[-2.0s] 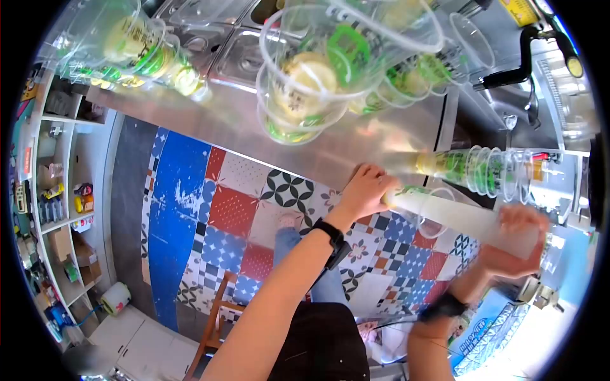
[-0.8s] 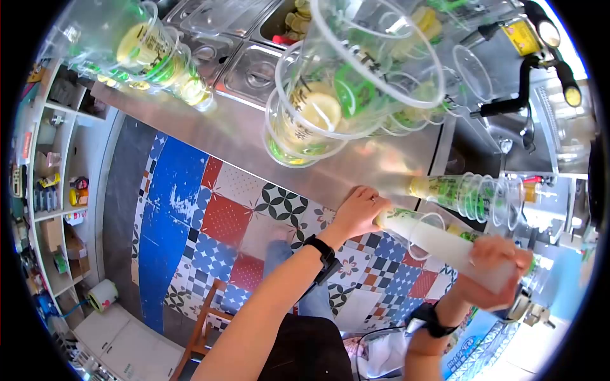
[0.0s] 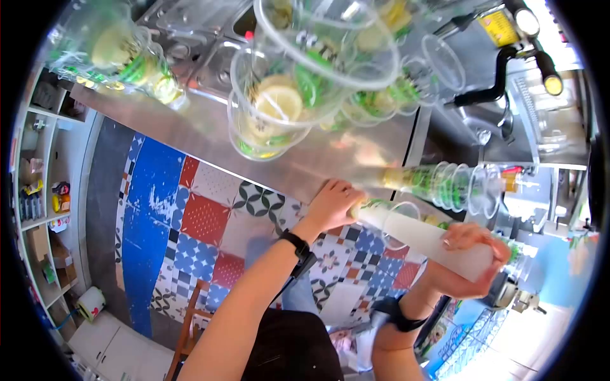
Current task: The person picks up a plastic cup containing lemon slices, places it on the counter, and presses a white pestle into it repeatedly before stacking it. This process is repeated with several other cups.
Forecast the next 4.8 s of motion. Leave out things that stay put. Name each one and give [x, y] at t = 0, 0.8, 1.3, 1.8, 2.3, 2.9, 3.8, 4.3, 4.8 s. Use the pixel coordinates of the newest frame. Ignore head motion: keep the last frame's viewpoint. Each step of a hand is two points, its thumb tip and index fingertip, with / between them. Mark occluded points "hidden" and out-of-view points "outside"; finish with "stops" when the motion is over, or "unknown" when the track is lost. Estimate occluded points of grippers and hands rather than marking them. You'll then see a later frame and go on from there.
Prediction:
white pestle: [424, 238] [487, 369] [476, 363] [480, 355] [484, 359] [487, 358] [480, 360] [479, 357] [479, 353]
clear plastic cup with lemon slices: [385, 219] [543, 164] [496, 193] stops
left hand: [355, 219]/[365, 198] [530, 230]/[544, 181] [469, 216]/[462, 171] [454, 199]/[438, 192] [485, 205]/[464, 195] [518, 311]/[531, 296] [520, 263]/[503, 257] [518, 262]/[501, 255] [520, 257]/[504, 250]
right hand: [495, 274]/[495, 239] outside/[508, 377] [497, 377]/[499, 370] [503, 369]/[504, 362] [506, 368]/[507, 361] [507, 360]/[505, 354] [495, 361]/[494, 356] [494, 357]/[493, 353] [494, 354]/[492, 350]

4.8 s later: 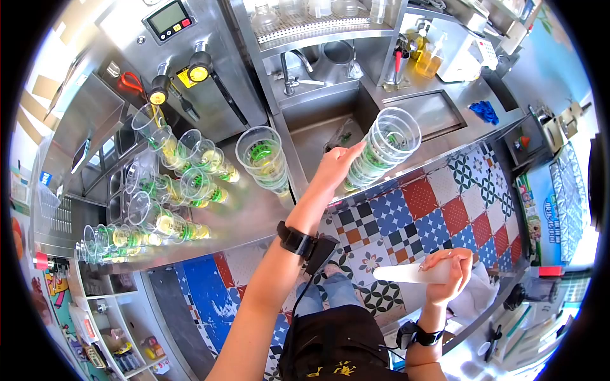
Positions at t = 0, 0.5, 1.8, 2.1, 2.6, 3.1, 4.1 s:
white pestle: [414, 273] [411, 271] [345, 290] [345, 285] [275, 248] [199, 248] [207, 241]
clear plastic cup with lemon slices: [196, 149] [196, 149] [197, 147] [197, 140] [256, 223] [271, 217] [280, 220]
left hand: [362, 146]/[357, 154] [359, 160]/[354, 168] [208, 149]/[173, 155] [201, 146]/[167, 149] [250, 240]/[230, 215] [253, 239]/[242, 223] [253, 238]/[244, 224]
right hand: [458, 259]/[452, 254] [454, 256]/[448, 250] [391, 273]/[380, 272] [365, 278]/[374, 272] [342, 284]/[347, 267] [197, 238]/[198, 234] [189, 235]/[199, 234]

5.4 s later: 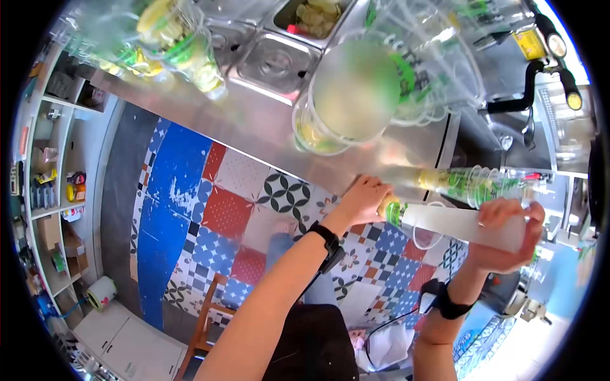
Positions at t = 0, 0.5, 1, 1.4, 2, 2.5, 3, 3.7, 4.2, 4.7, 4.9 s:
white pestle: [457, 224] [469, 229] [467, 228] [528, 348] [497, 372] [502, 364] [502, 364] [502, 358] [520, 337] [474, 224] [473, 239]
clear plastic cup with lemon slices: [414, 219] [414, 218] [411, 218] [425, 184] [539, 196] [535, 201] stops
clear plastic cup with lemon slices: [451, 88] [451, 88] [451, 88] [451, 88] [451, 88] [453, 84] [505, 90] [503, 104] [408, 204] [413, 213] [416, 216]
left hand: [383, 212]/[391, 191] [383, 212]/[392, 189] [384, 213]/[393, 191] [417, 221]/[424, 190] [543, 238]/[560, 191] [498, 124]/[499, 75] [550, 146]/[566, 97] [550, 166]/[570, 105] [428, 238]/[457, 186] [393, 215]/[403, 188] [392, 214]/[399, 189]
right hand: [539, 232]/[533, 203] [559, 256]/[558, 208] [543, 255]/[539, 219] unknown

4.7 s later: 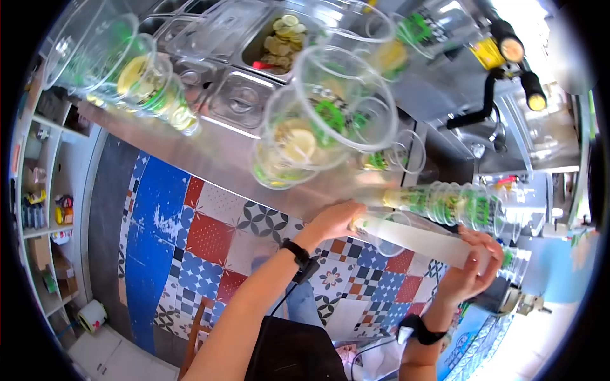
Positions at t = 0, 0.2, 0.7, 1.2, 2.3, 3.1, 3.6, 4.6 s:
white pestle: [419, 241] [420, 254] [438, 261] [420, 243] [418, 246] [417, 244] [430, 250] [464, 298]
clear plastic cup with lemon slices: [379, 231] [383, 233] [384, 237] [380, 239] [386, 235] [387, 235] [385, 237] [384, 243]
left hand: [356, 235]/[364, 209] [356, 234]/[361, 210] [352, 231]/[361, 210] [352, 233]/[363, 213] [354, 232]/[361, 211] [355, 234]/[361, 213] [355, 232]/[362, 212] [359, 251]/[373, 226]
right hand: [477, 254]/[484, 243] [491, 277]/[489, 272] [521, 282]/[502, 267] [513, 262]/[489, 259] [505, 272]/[496, 256] [512, 271]/[493, 261] [524, 262]/[506, 259] [522, 323]/[514, 316]

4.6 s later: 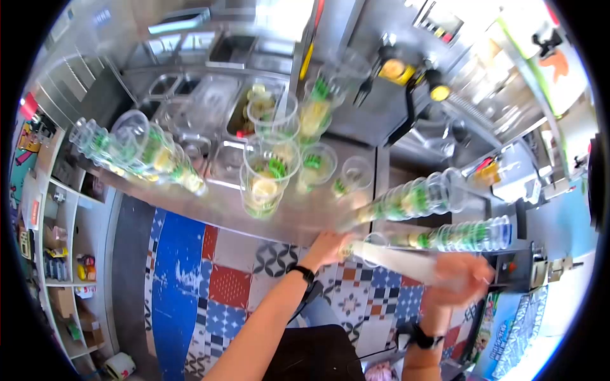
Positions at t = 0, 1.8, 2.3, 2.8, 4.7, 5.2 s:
white pestle: [405, 263] [444, 314] [339, 221] [345, 227] [401, 259] [353, 238]
clear plastic cup with lemon slices: [364, 250] [457, 190] stops
clear plastic cup with lemon slices: [353, 177] [346, 210] [341, 233] [345, 241] [348, 239] [348, 237]
left hand: [342, 259]/[348, 237] [340, 217]/[335, 202] [323, 240]/[326, 222] stops
right hand: [483, 275]/[468, 269] [532, 344]/[516, 340] [396, 219]/[375, 220] [410, 225]/[387, 217] [458, 257]/[467, 254] [415, 246]/[405, 224]

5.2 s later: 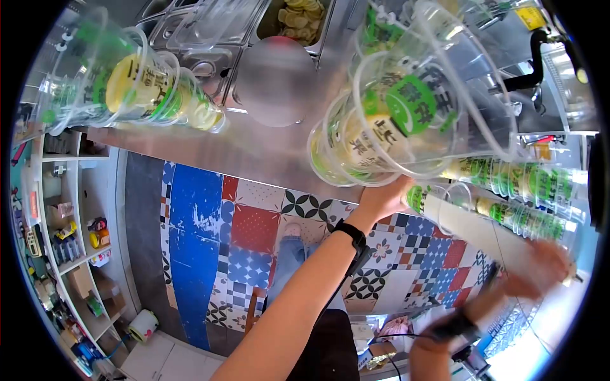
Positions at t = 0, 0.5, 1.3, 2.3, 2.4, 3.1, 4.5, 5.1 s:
white pestle: [481, 233] [480, 224] [509, 309] [502, 314] [502, 315] [534, 307] [491, 244] [511, 281]
clear plastic cup with lemon slices: [438, 205] [438, 201] [427, 187] [470, 122] stops
clear plastic cup with lemon slices: [432, 96] [432, 96] [432, 96] [433, 97] [445, 95] [451, 211] [442, 213] [445, 212]
left hand: [405, 203]/[410, 182] [405, 202]/[410, 179] [415, 170]/[412, 137] [462, 133]/[465, 122] [476, 139]/[478, 131] [449, 240]/[457, 226] [416, 213]/[424, 193] [416, 210]/[426, 189]
right hand: [557, 274]/[559, 244] [561, 252]/[558, 227] unknown

